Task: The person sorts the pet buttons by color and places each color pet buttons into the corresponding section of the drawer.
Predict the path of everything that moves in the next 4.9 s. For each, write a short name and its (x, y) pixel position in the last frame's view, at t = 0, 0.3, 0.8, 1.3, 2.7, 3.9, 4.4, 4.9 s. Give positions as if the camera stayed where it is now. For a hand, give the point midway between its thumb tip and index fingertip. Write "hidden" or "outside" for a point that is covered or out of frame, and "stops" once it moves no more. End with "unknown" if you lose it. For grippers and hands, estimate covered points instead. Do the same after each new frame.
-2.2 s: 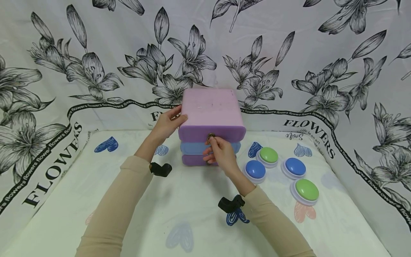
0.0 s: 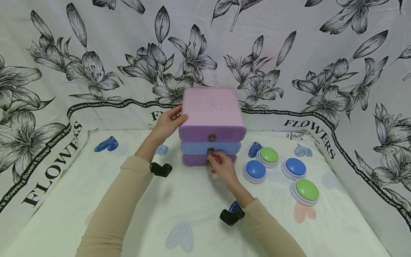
blue drawer: (210, 148) (210, 148) (211, 148) (211, 148) (211, 152) (211, 160) (211, 162) (211, 165)
right hand: (204, 156) (201, 156) (201, 155) (201, 155) (201, 162) (202, 178) (202, 184) (203, 192)

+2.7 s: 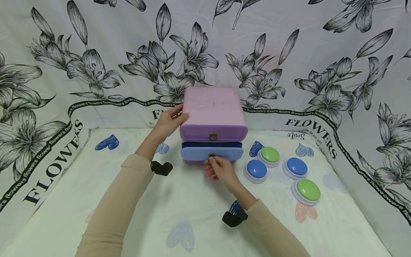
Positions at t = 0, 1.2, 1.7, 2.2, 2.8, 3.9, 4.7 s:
blue drawer: (212, 151) (212, 159) (212, 161) (212, 164) (212, 168) (212, 170) (213, 172)
right hand: (202, 161) (203, 177) (203, 183) (204, 191) (204, 199) (204, 206) (204, 209)

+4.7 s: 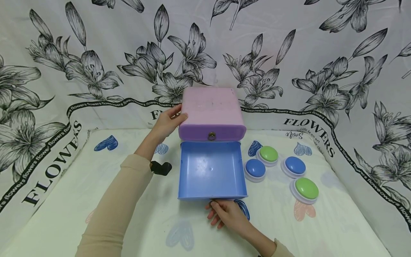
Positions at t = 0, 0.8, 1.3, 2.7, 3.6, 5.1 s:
blue pet button: (255, 169) (255, 169) (255, 169) (254, 169) (255, 169) (259, 156)
right hand: (203, 208) (215, 209) (237, 205) (254, 167) (252, 168) (257, 155)

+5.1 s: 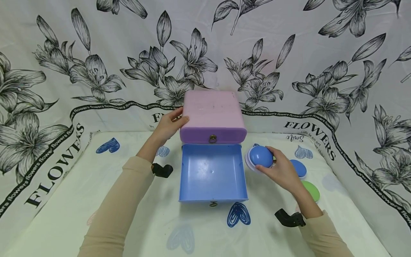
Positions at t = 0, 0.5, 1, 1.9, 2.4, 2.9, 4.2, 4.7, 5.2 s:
blue pet button: (259, 158) (248, 160) (228, 165) (203, 173) stops
right hand: (258, 157) (246, 159) (225, 164) (199, 172) (195, 172) (195, 172) (223, 159) (259, 152) (285, 151)

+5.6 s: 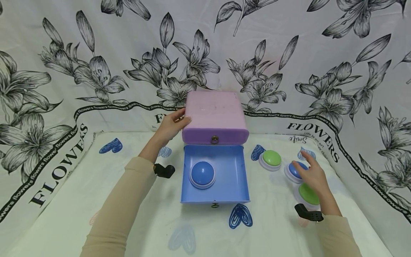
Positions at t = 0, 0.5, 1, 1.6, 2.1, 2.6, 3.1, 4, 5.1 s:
blue pet button: (296, 171) (296, 171) (297, 171) (297, 170) (295, 162) (285, 156) (267, 158) (235, 169) (227, 171)
right hand: (296, 156) (299, 164) (298, 168) (297, 169) (294, 159) (284, 153) (265, 157) (231, 169) (222, 170)

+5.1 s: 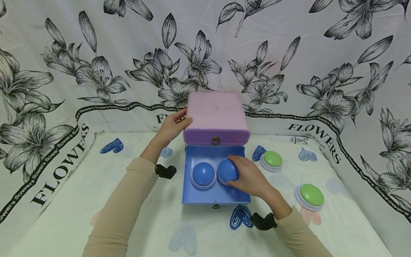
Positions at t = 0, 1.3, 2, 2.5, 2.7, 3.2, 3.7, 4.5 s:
right hand: (223, 171) (223, 171) (222, 183) (218, 209) (215, 220) (211, 222) (210, 218) (208, 213)

